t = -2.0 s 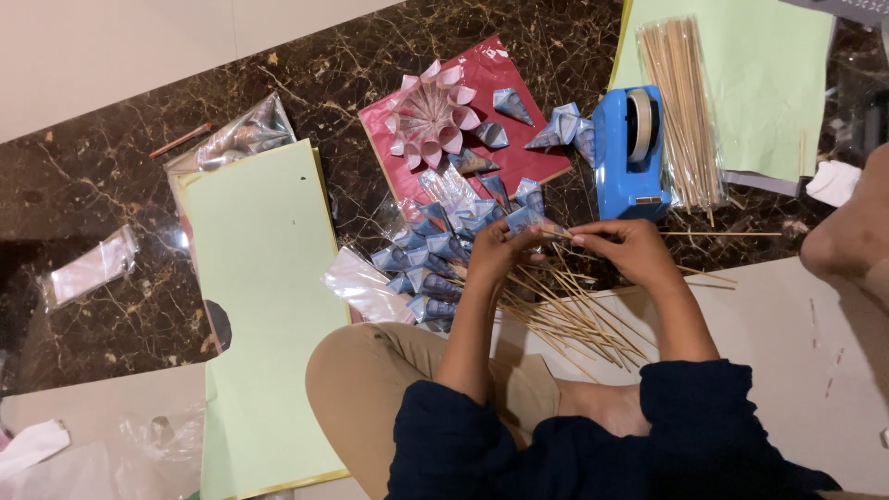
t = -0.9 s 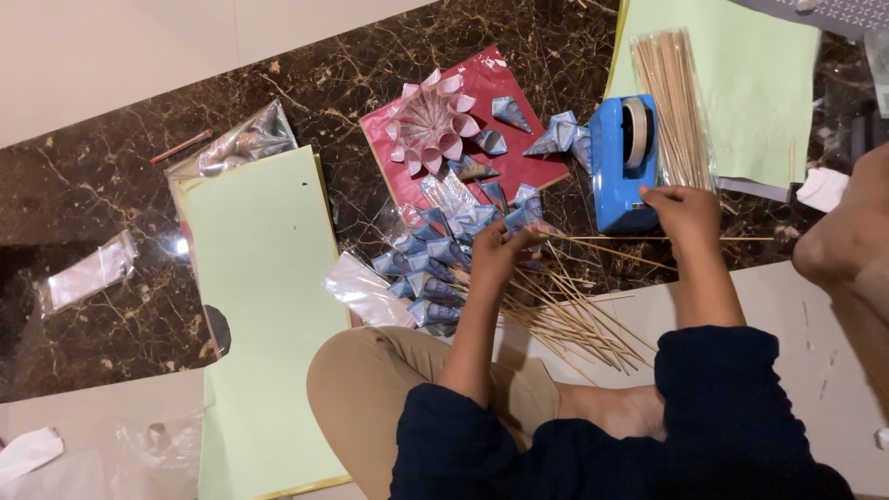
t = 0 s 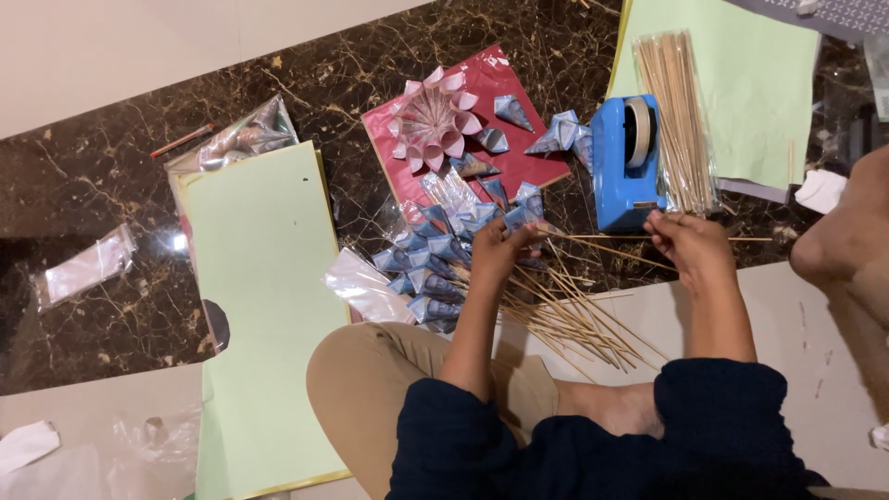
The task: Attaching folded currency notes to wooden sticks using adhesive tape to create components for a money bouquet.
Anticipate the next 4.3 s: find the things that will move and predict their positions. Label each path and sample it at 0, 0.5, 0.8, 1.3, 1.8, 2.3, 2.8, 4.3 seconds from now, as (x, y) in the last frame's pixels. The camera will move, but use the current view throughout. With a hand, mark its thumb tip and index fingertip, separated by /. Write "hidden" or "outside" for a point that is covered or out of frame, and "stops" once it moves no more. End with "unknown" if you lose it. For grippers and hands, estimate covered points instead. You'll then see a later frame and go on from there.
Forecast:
wooden stick: (621, 253) (621, 255) (617, 254) (584, 239) (640, 246) (643, 246) (652, 249) (618, 266)
left hand: (529, 228)/(529, 224) (529, 227)/(529, 223) (528, 228)/(526, 221) (526, 225)/(522, 218) (526, 223)/(521, 218) (524, 222)/(521, 219) (529, 222)/(526, 222) (535, 230)/(511, 218)
right hand: (657, 218)/(653, 218) (647, 223)/(649, 224) (642, 216)/(652, 218) (597, 218)/(601, 215) (557, 231)/(564, 225) (556, 230)/(568, 221) (560, 238)/(577, 227) (660, 193)/(665, 194)

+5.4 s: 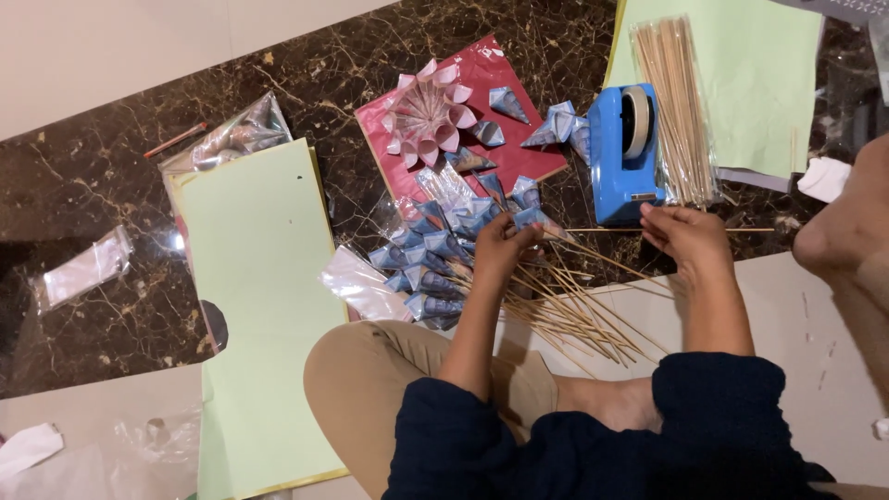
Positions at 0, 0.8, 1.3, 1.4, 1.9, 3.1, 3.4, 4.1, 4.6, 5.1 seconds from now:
blue folded banknote cone: (533, 221) (538, 218) (539, 221) (538, 218) (538, 221) (470, 209) (478, 205) hidden hidden hidden
wooden stick: (621, 265) (613, 252) (648, 271) (648, 268) (648, 268) (553, 259) hidden hidden hidden hidden
wooden stick: (636, 229) (636, 229) (636, 229) (636, 229) (636, 229) (636, 229) (660, 226) (634, 226) (568, 118) (560, 144)
blue folded banknote cone: (549, 131) (549, 131) (549, 131) (549, 131) (549, 131) (549, 131) (549, 131) (549, 131) (549, 128) (530, 151)
left hand: (535, 226)/(530, 224) (536, 221)/(536, 223) (534, 218)/(537, 224) (535, 217)/(538, 224) (532, 218)/(537, 222) (485, 206)/(450, 202) (481, 209)/(459, 197) (475, 205)/(467, 200) (482, 204)/(477, 199) (497, 189)/(501, 190)
right hand: (649, 209)/(649, 213) (613, 222)/(616, 222) (557, 232)/(560, 221) (558, 232)/(561, 220) (552, 230)/(573, 228) (575, 265)/(574, 257) (643, 234)/(649, 230) (627, 241)/(628, 242) (546, 152)/(568, 135) (544, 147)/(536, 143)

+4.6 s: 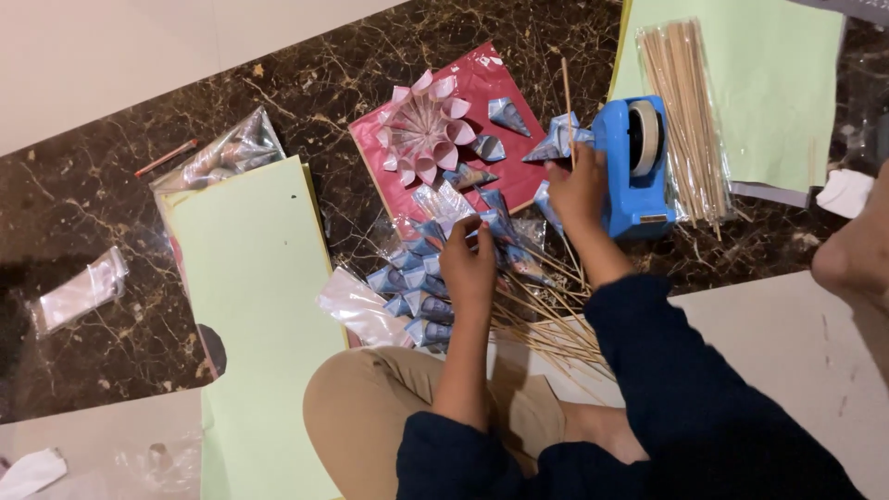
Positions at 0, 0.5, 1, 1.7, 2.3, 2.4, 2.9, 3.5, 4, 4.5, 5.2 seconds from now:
wooden stick: (572, 150) (564, 200) (618, 340) (647, 302) (654, 325) (644, 323) (634, 308) (621, 300) (628, 309) (653, 315) (656, 320)
blue folded banknote cone: (551, 146) (532, 175) (551, 252) (537, 241) (513, 236) (513, 236) (521, 235) (525, 235) (514, 226) (525, 230) (520, 231)
left hand: (484, 226)/(478, 220) (499, 212)/(503, 210) (538, 242)/(528, 222) (544, 243)/(534, 235) (518, 232)/(511, 232) (518, 232)/(510, 232) (523, 235)/(515, 233) (527, 233)/(519, 225) (519, 239)/(508, 224) (529, 242)/(519, 223) (527, 237)/(520, 228)
right hand: (549, 168)/(571, 150) (547, 167)/(539, 162) (567, 232)/(557, 235) (579, 254)/(575, 240) (575, 257)/(571, 237) (568, 257)/(567, 237) (570, 248)/(567, 240) (579, 246)/(575, 233) (586, 242)/(586, 248) (603, 263)/(604, 266) (597, 263)/(599, 268)

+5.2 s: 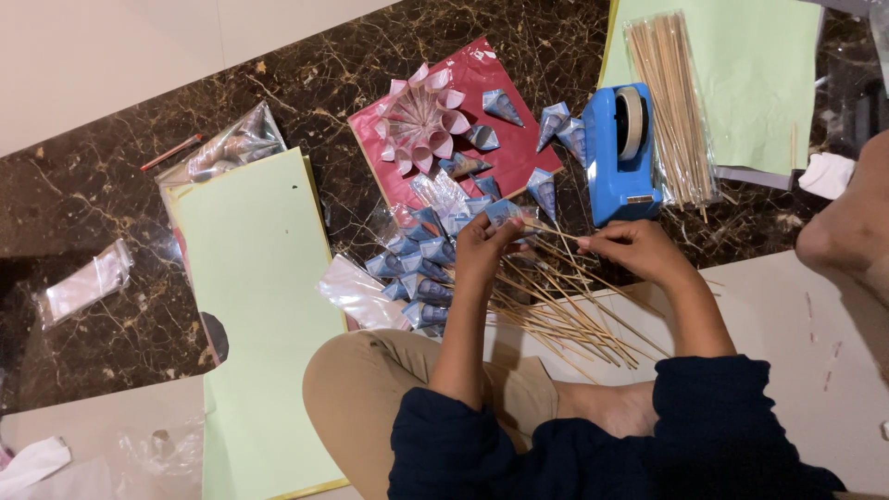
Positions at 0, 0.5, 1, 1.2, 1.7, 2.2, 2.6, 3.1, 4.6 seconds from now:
wooden stick: (608, 247) (609, 254) (608, 266) (609, 262) (610, 257) (604, 249) (636, 256) (629, 253) (611, 248)
left hand: (516, 222)/(510, 215) (515, 222)/(510, 224) (526, 233)/(526, 230) (521, 229)/(520, 227) (520, 229)/(513, 219) stops
right hand: (583, 246)/(586, 251) (650, 190)/(652, 187) (644, 182)/(645, 183) (650, 197)/(654, 202) (638, 218)/(643, 211) (623, 232)/(626, 229) (549, 231)/(554, 220) (546, 237)/(549, 228) (564, 243)/(568, 223)

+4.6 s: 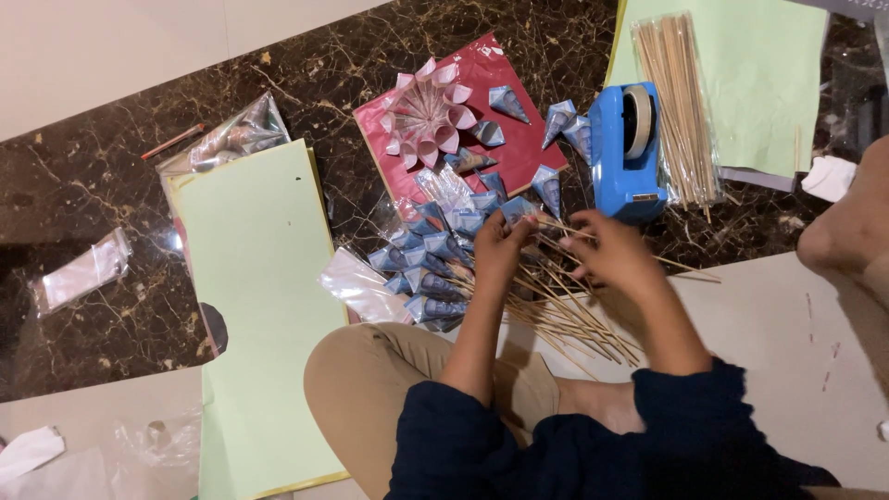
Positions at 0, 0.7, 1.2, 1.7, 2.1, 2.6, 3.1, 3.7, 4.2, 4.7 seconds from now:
wooden stick: (618, 247) (615, 251) (617, 254) (618, 254) (596, 242) (646, 262) (647, 261) (636, 251) (571, 257) (545, 265)
blue folded banknote cone: (521, 211) (527, 214) (527, 216) (530, 216) (537, 219) (545, 219) (545, 222) (533, 216) (481, 219) (472, 226)
left hand: (529, 220)/(522, 211) (531, 223)/(529, 224) (531, 223)/(527, 219) (530, 221)/(527, 217) (528, 214)/(535, 225) (533, 213)/(544, 240) (538, 214)/(540, 225) (530, 208)/(531, 217) (492, 223)/(476, 224) (460, 207)/(459, 222)
right hand: (571, 241)/(575, 221) (654, 183)/(653, 183) (647, 213)/(650, 213) (658, 222)/(665, 222) (603, 219)/(609, 213) (560, 230)/(566, 221) (557, 226)/(575, 226) (544, 230)/(545, 213) (547, 268)/(550, 255) (561, 283)/(563, 285)

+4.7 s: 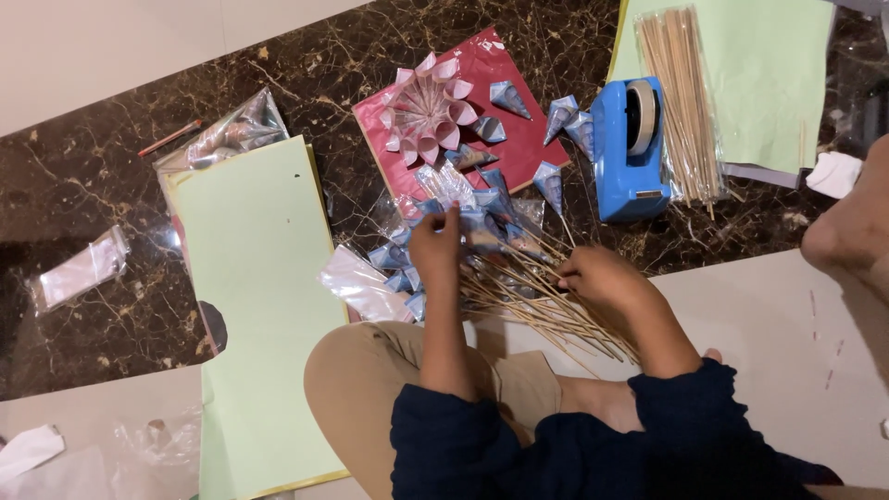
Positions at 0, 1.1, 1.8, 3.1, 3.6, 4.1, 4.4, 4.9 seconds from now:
blue folded banknote cone: (471, 157) (489, 147) (509, 188) (506, 213) stops
few wooden sticks: hidden hidden hidden (685, 220) (687, 251) (690, 254) (704, 248) (711, 277)
left hand: (457, 208)/(456, 223) (480, 163)/(479, 147) (502, 212)/(487, 181) (509, 228)/(491, 195) (515, 226)/(499, 195) (511, 224)/(497, 195) (507, 217)/(490, 191) (508, 218)/(490, 192)
right hand: (559, 285)/(561, 287) (705, 203)/(714, 195) (692, 196)/(700, 194) (694, 253)/(706, 256) (691, 266)/(705, 264) (688, 252)/(699, 252) (713, 263)/(711, 259) (713, 291)/(723, 292)

